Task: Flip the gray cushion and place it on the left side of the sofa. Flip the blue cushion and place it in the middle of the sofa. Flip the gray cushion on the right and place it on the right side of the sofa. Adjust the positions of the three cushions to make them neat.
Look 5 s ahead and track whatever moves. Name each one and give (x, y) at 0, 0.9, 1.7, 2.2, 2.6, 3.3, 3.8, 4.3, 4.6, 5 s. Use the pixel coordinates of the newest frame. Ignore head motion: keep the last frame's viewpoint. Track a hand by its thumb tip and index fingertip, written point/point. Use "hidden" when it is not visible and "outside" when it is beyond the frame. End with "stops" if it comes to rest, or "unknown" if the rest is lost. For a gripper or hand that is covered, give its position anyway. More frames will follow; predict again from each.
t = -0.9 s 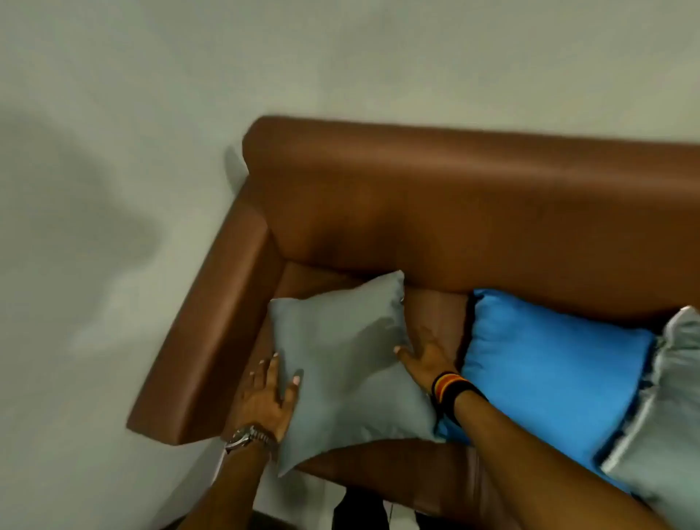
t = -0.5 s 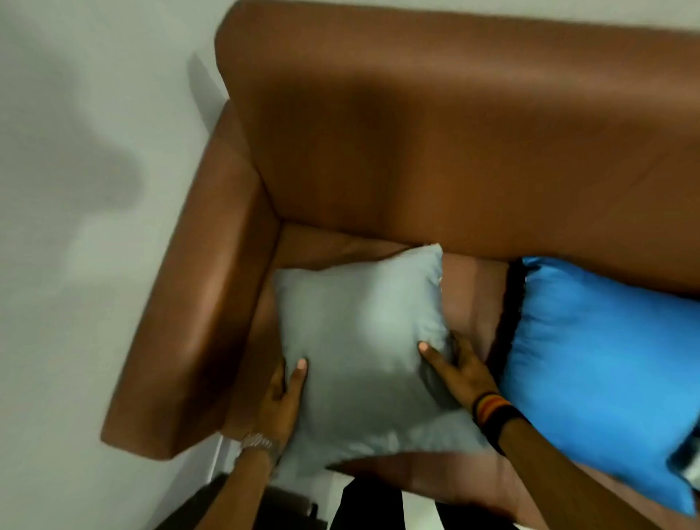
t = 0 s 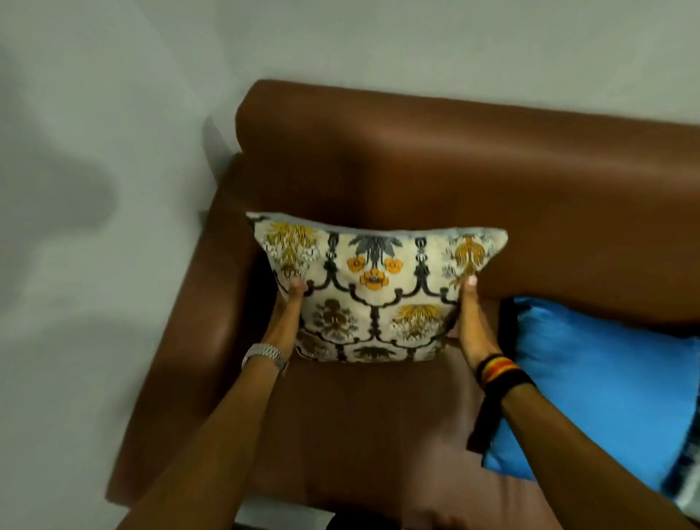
cream floral cushion with gray back: (375, 291) (327, 286) stops
blue cushion with fan pattern: (599, 393) (603, 403) (598, 337) (583, 319) (583, 319) (583, 319) (583, 319) (583, 319) (584, 320) (549, 332)
cream floral cushion with gray back: (691, 486) (691, 486) (691, 486) (691, 486) outside outside outside outside stops
left hand: (297, 272)/(293, 271) (587, 401)/(537, 378) (555, 313)/(524, 339) (663, 437)/(599, 394) outside outside outside outside/(687, 406) (596, 345)/(540, 343) (536, 355)/(496, 361)
right hand: (476, 274)/(450, 279) (698, 403)/(685, 408) outside/(672, 330) outside outside outside outside outside outside/(693, 360) (679, 336)/(661, 330)

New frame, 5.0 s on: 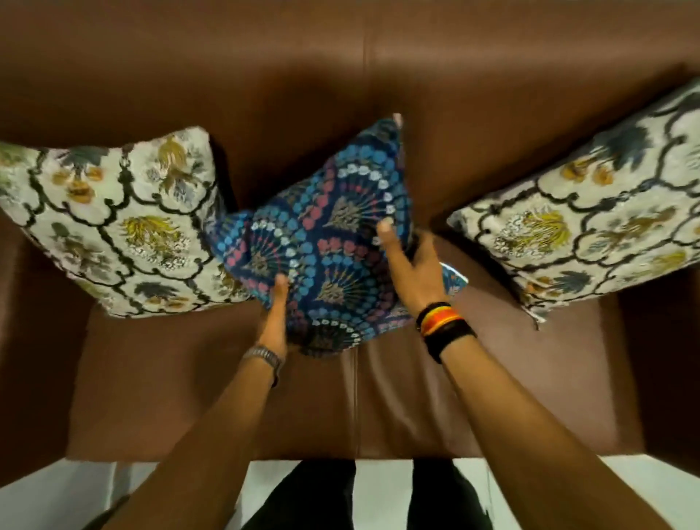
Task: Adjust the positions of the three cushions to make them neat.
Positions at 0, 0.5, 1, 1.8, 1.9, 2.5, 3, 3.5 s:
cream floral cushion with gray back: (131, 227) (131, 227) (131, 227) (149, 218) (152, 214) (143, 201) (141, 222) (141, 222)
blue cushion with fan pattern: (331, 249) (364, 194) (373, 203) (373, 203) (373, 203) (373, 203) (363, 183) (400, 190)
cream floral cushion with gray back: (602, 213) (602, 213) (602, 213) (602, 213) (602, 213) (602, 213) (602, 213) (652, 202)
left hand: (292, 272)/(300, 289) (322, 241)/(352, 253) (281, 269)/(283, 286) (70, 234)/(89, 234) (70, 235)/(102, 236) (70, 247)/(130, 257) (306, 266)/(314, 268) (529, 249)/(521, 258)
right hand: (382, 225)/(397, 225) (411, 166)/(444, 157) (443, 265)/(470, 251) (94, 184)/(203, 174) (75, 183)/(180, 165) (53, 168)/(132, 114) (394, 203)/(458, 169) (692, 204)/outside

